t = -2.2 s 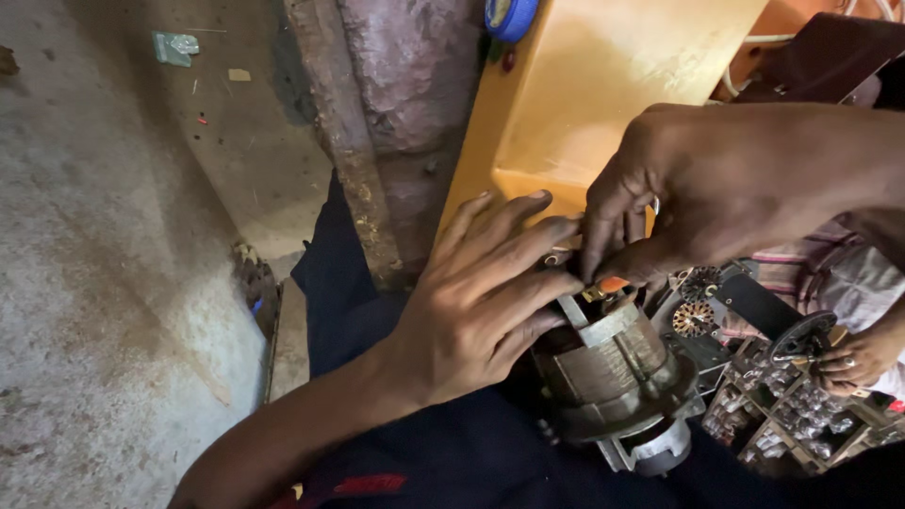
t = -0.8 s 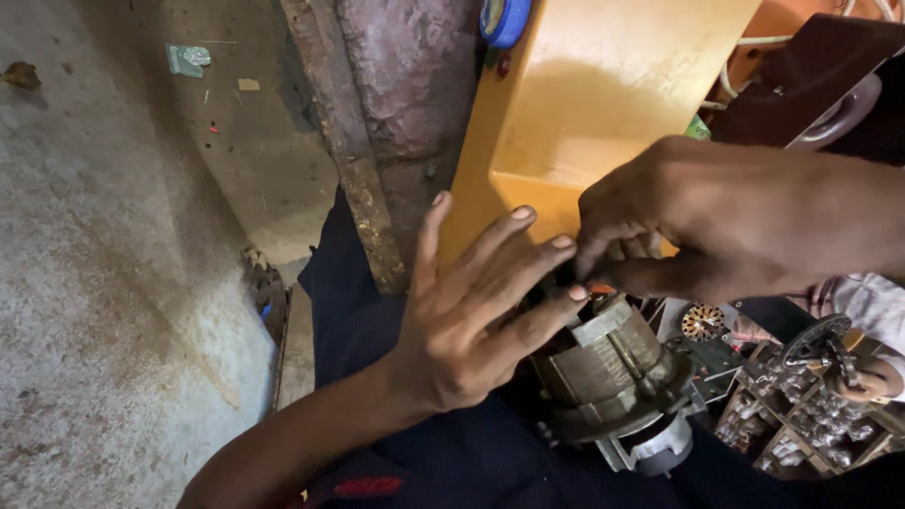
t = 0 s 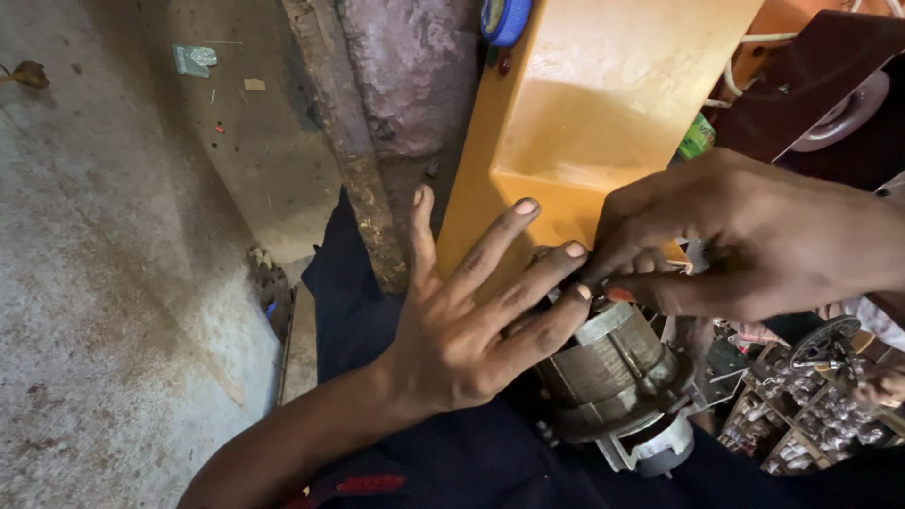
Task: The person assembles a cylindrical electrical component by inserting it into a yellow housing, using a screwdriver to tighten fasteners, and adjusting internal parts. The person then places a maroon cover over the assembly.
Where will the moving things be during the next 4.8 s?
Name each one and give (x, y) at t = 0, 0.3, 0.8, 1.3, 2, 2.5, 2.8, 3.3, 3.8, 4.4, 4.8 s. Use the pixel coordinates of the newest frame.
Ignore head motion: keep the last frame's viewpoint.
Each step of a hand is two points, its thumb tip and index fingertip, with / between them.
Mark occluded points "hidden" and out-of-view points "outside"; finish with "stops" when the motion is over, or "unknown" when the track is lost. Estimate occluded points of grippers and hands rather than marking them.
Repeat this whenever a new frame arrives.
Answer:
cylindrical electric motor: (614, 370) (615, 370) (636, 368) (648, 367) (640, 375) (634, 397) (629, 410) (623, 404) (606, 384) (594, 353) (611, 390)
yellow plastic housing: (594, 120) (594, 120) (594, 120) (594, 120) (594, 120) (594, 120) (594, 120) (624, 136) (612, 141) (614, 151) (608, 158)
left hand: (570, 316)/(582, 305) (570, 319)/(580, 296) (582, 319)/(593, 291) (582, 309)/(593, 289) (570, 307)/(585, 282) (574, 312)/(592, 293) (555, 315)/(599, 309) (550, 335)/(594, 311) (554, 351)/(581, 297) (539, 360)/(576, 287) (542, 362)/(577, 299)
right hand: (644, 294)/(605, 280) (636, 287)/(600, 277) (619, 281)/(602, 279) (610, 273)/(619, 269) (617, 269)/(594, 247) (626, 492)/(697, 473) (662, 472)/(677, 471) (662, 494)/(687, 458) (662, 486)/(658, 408) (666, 413)/(620, 354) (670, 436)/(617, 380)

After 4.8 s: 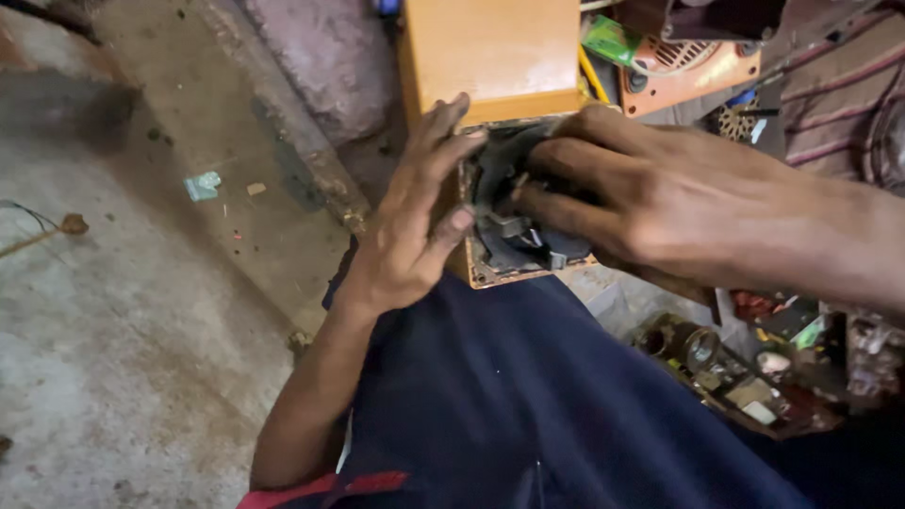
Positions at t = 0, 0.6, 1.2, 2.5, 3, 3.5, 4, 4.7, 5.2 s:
cylindrical electric motor: (530, 198) (516, 192) (494, 210) (491, 210) (516, 213) (508, 224) (520, 226) (529, 189) (548, 194)
yellow plastic housing: (495, 68) (486, 60) (485, 70) (466, 75) (513, 78) (530, 96) (537, 104) (466, 104) (476, 87)
small black rubber grommet: hidden hidden hidden hidden (604, 195) (594, 192) (586, 192) (624, 247) (612, 267)
left hand: (473, 207)/(470, 141) (466, 202)/(473, 146) (565, 177)/(533, 127) (499, 198)/(481, 157) (634, 256)/(583, 167) (625, 217)/(585, 162) (639, 249)/(589, 167) (290, 273)/(252, 255) (546, 250)/(614, 182)
right hand: (601, 217)/(524, 182) (705, 205)/(758, 123) (559, 249)/(604, 193) (674, 111)/(669, 106) (606, 203)/(605, 183) (597, 197)/(594, 181) (593, 200)/(587, 183) (632, 261)/(631, 243) (620, 283)/(622, 265)

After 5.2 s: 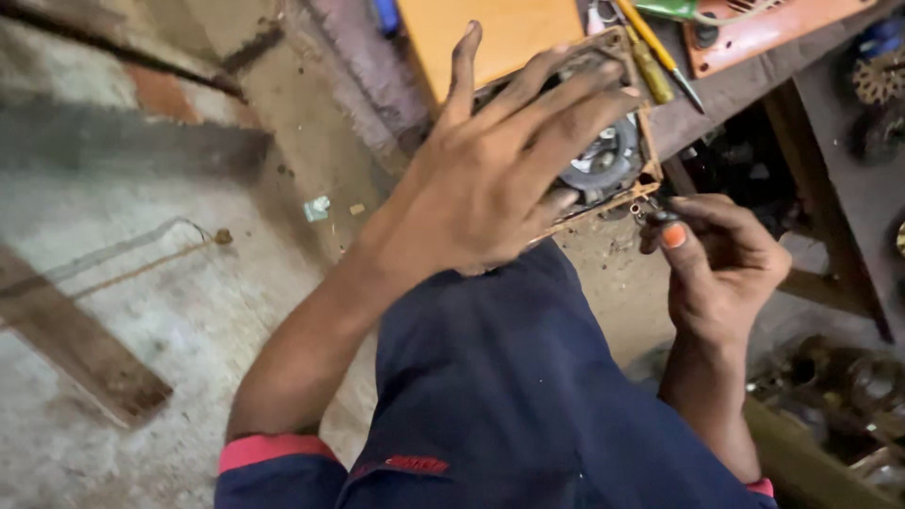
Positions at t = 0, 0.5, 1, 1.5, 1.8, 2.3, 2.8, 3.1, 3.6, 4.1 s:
yellow plastic housing: (498, 49) (529, 37) (526, 22) (530, 20) (526, 24) (514, 41) (528, 45) (531, 38) (538, 32) (538, 24)
small black rubber grommet: (665, 218) (667, 231) (677, 217) (676, 203) (682, 192) (656, 195) (666, 188) (663, 191) (663, 197) hidden
left hand: (573, 193)/(622, 98) (574, 174)/(678, 123) (598, 210)/(667, 112) (579, 204)/(641, 96) (590, 201)/(627, 102) (614, 207)/(608, 101) (634, 212)/(569, 48) (634, 195)/(581, 72) (645, 203)/(583, 72) (643, 199)/(586, 73)
right hand: (673, 232)/(678, 216) (671, 242)/(681, 221) (682, 229)/(689, 207) (680, 219)/(692, 196) (683, 211)/(698, 181) (659, 211)/(673, 178) (665, 201)/(686, 174) (669, 203)/(685, 175) (672, 210)/(687, 182) (664, 204)/(681, 179)

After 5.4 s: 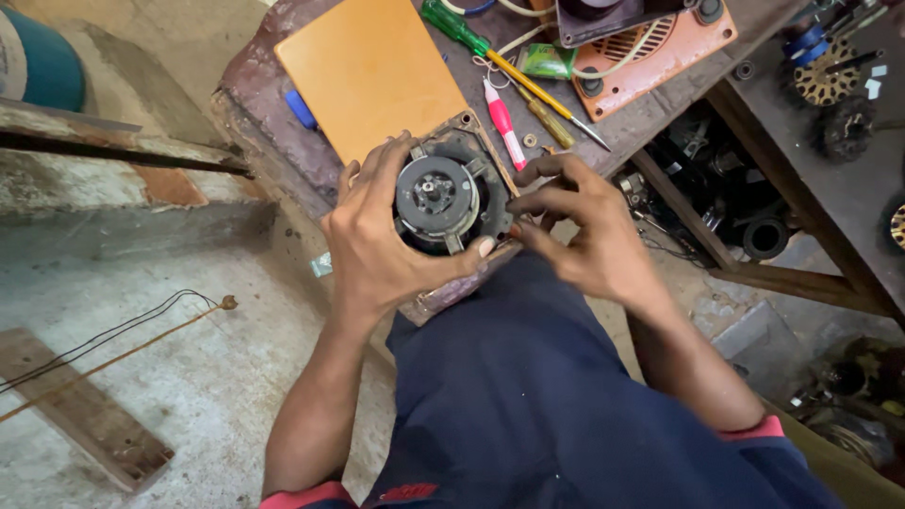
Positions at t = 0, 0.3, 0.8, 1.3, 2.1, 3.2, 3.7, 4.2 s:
yellow plastic housing: (382, 102) (380, 111) (380, 112) (418, 159) stops
left hand: (492, 239)/(404, 140) (483, 239)/(404, 141) (492, 244)/(407, 141) (370, 190)/(353, 139) (383, 354)/(381, 357) (393, 324)/(390, 330) (411, 329)/(405, 329) (367, 331)/(368, 338)
right hand: (521, 233)/(516, 206) (540, 236)/(532, 205) (537, 233)/(533, 206) (524, 220)/(531, 195) (357, 508)/(340, 502) outside outside outside

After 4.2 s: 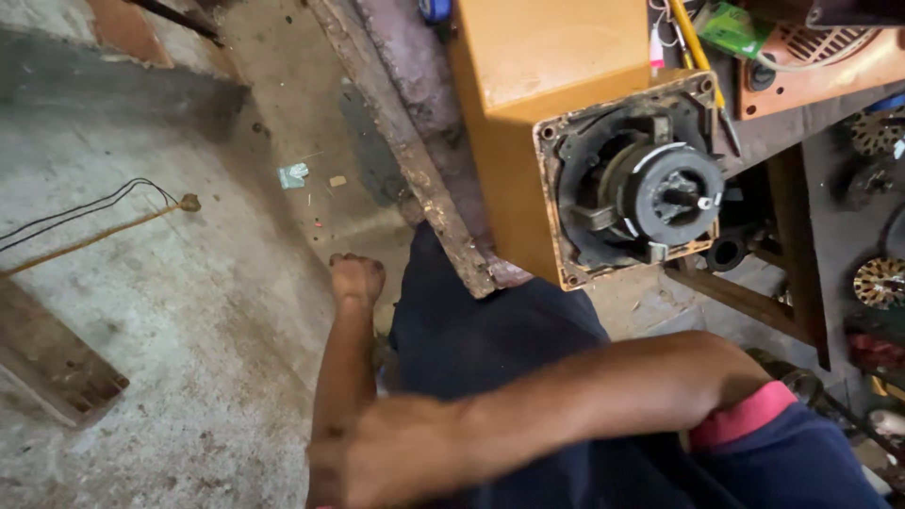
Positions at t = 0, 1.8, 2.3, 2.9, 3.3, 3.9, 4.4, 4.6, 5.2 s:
cylindrical electric motor: (648, 188) (648, 188) (648, 188) (648, 188) (648, 188) (631, 210) (627, 207) (627, 209) (635, 205)
yellow plastic housing: (554, 96) (554, 96) (554, 96) (554, 96) (554, 96) (511, 72) (510, 89) (506, 103) (510, 118)
small black rubber grommet: hidden hidden hidden hidden hidden (737, 226) (701, 147) (697, 130) hidden
left hand: (373, 266)/(370, 272) (335, 81)/(316, 63) (398, 134)/(395, 110) (384, 248)/(373, 250) (304, 164)/(300, 152) (659, 286)/(645, 115) (655, 258)/(620, 132) (658, 248)/(619, 136) (609, 209)/(629, 172)
right hand: (365, 484)/(348, 480) (414, 418)/(391, 389) (429, 196)/(437, 165) (433, 158)/(440, 152) (419, 343)/(410, 327) (747, 242)/(751, 208) (713, 156)/(714, 130) (714, 139)/(713, 115) (696, 146)/(682, 113)

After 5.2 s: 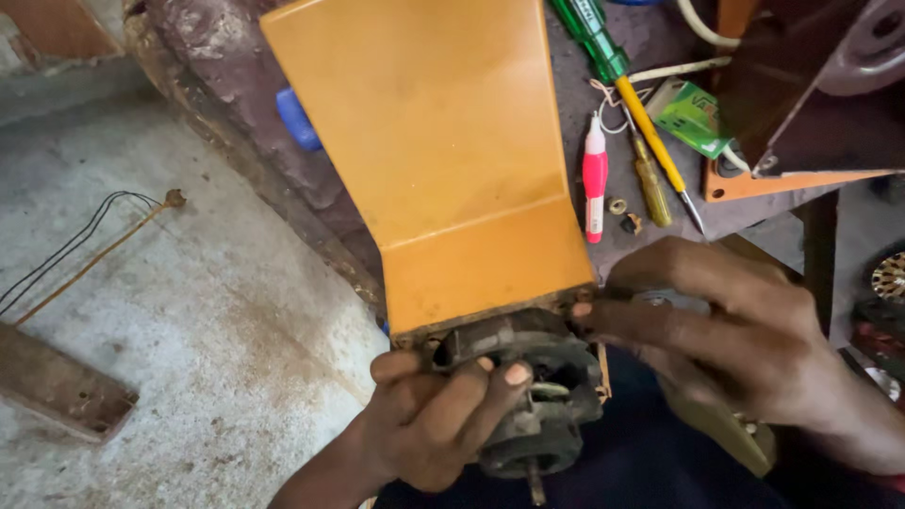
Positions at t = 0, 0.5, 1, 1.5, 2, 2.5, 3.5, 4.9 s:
yellow plastic housing: (445, 181) (454, 187) (452, 193) (460, 187) (464, 187) (490, 182) (475, 196) (465, 181)
left hand: (499, 387)/(514, 371) (495, 380)/(519, 377) (497, 388)/(514, 358) (525, 414)/(506, 338) (309, 371)/(349, 313) (311, 456)/(344, 349) (384, 387)/(384, 377) (411, 391)/(420, 369)
right hand: (604, 345)/(584, 315) (585, 351)/(559, 308) (619, 321)/(605, 285) (564, 494)/(542, 383) (483, 428)/(520, 372) (488, 428)/(548, 385) (478, 421)/(509, 388) (481, 440)/(535, 409)

